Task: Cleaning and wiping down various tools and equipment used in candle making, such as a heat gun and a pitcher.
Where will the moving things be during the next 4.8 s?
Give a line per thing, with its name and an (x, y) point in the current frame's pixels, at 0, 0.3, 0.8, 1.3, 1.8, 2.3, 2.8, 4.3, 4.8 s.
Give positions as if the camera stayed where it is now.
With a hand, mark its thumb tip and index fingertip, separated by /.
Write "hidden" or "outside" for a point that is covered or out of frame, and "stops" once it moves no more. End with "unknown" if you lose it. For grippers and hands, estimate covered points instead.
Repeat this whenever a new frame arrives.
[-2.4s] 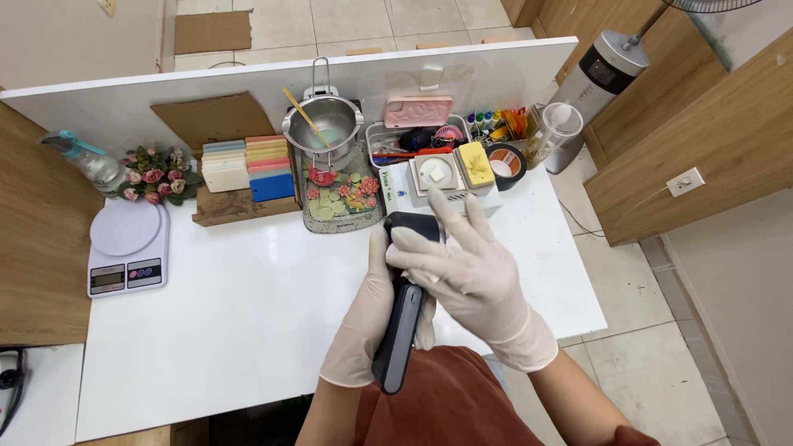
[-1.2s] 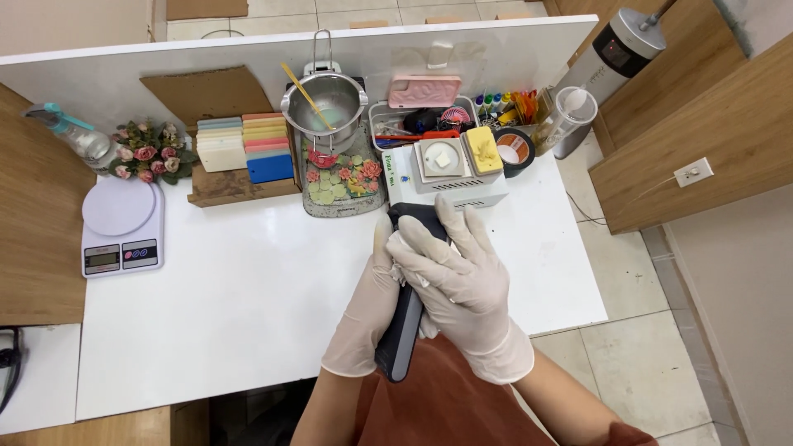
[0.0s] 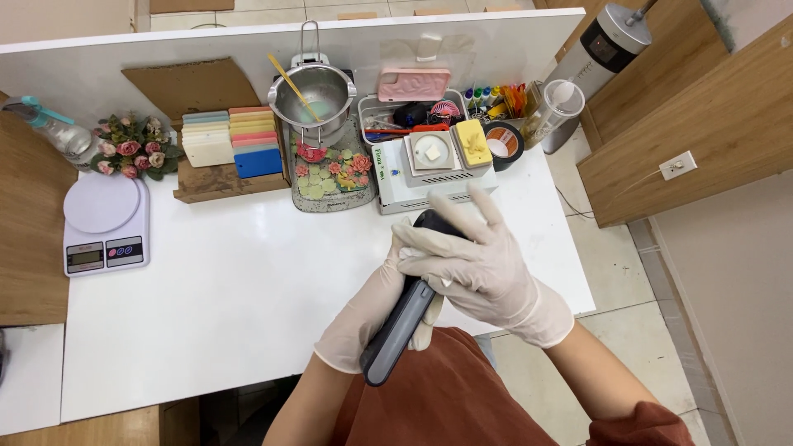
black handheld fan: (410, 295) (412, 287) (401, 292) (361, 299) (354, 290) (341, 289) (342, 281) (335, 282) (354, 280)
crumpled white wipe: (410, 254) (439, 262) (431, 256) (389, 274) (356, 263) (340, 263) (336, 259) hidden (351, 256)
left hand: (391, 223)/(431, 299) (396, 228)/(423, 307) (363, 233)/(420, 283) (310, 244)/(378, 278) (306, 241)/(376, 266) (286, 244)/(355, 253) (285, 241)/(343, 233) (273, 231)/(358, 269) (342, 239)/(376, 265)
right hand: (429, 270)/(406, 259) (441, 282)/(429, 267) (421, 241)/(406, 228) (362, 262)/(342, 246) (355, 247)/(338, 226) (336, 253)/(317, 232) (335, 248)/(316, 227) (351, 201)/(338, 181) (375, 212)/(363, 180)

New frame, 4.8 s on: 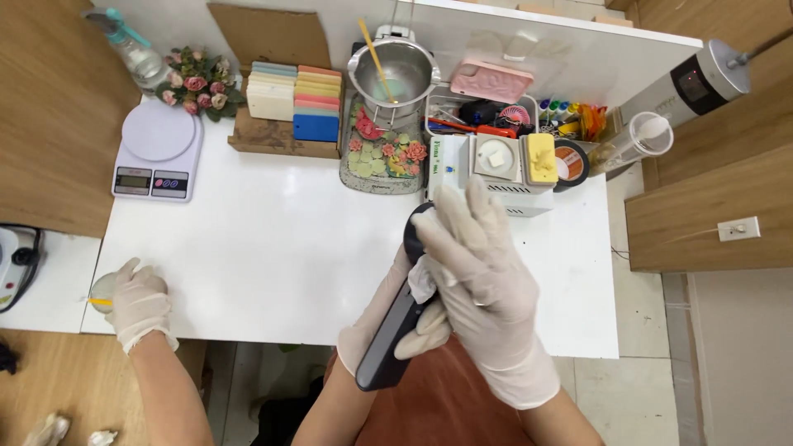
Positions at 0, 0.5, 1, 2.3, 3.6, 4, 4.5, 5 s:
black handheld fan: (406, 295) (429, 298) (475, 300) (504, 329) (456, 342) (443, 344) (437, 346) (438, 319)
crumpled white wipe: (421, 280) (522, 227) (554, 255) (544, 270) (447, 313) (482, 328) (480, 265) (482, 229)
left hand: (401, 247)/(435, 286) (390, 256)/(476, 242) (437, 259)/(478, 239) (474, 277)/(494, 267) (410, 291)/(454, 285) (392, 304)/(431, 284) (382, 300)/(439, 287) (462, 325)/(421, 275)
right hand: (457, 239)/(452, 201) (544, 209)/(510, 195) (546, 253)/(548, 235) (535, 290)/(542, 268) (465, 316)/(467, 294) (492, 329)/(489, 313) (481, 276)/(486, 261) (475, 239)/(477, 230)

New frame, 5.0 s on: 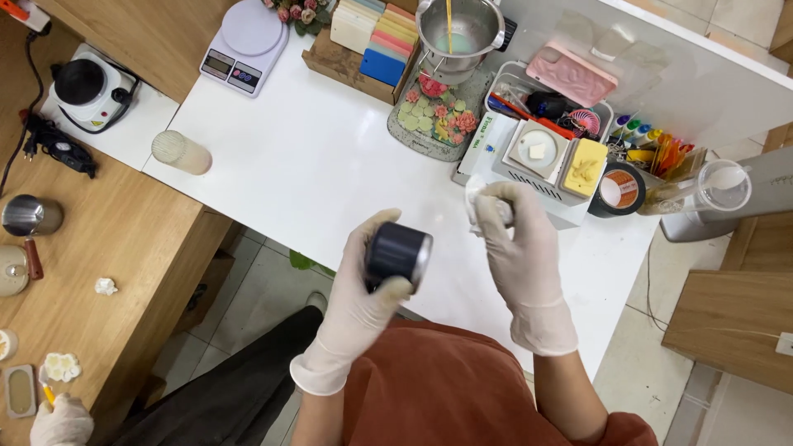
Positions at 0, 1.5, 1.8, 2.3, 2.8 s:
black handheld fan: (394, 263) (403, 278) (415, 278) (425, 273) (432, 260)
crumpled white wipe: (481, 204) (400, 256) (441, 230) (446, 265) (446, 280)
left hand: (406, 273)/(401, 222) (362, 227)/(411, 217) (367, 210)/(432, 201) (387, 206)/(453, 209) (375, 191)/(453, 193)
right hand: (469, 211)/(476, 205) (399, 257)/(413, 247) (446, 239)/(459, 230) (450, 267)/(455, 262) (468, 276)/(472, 267)

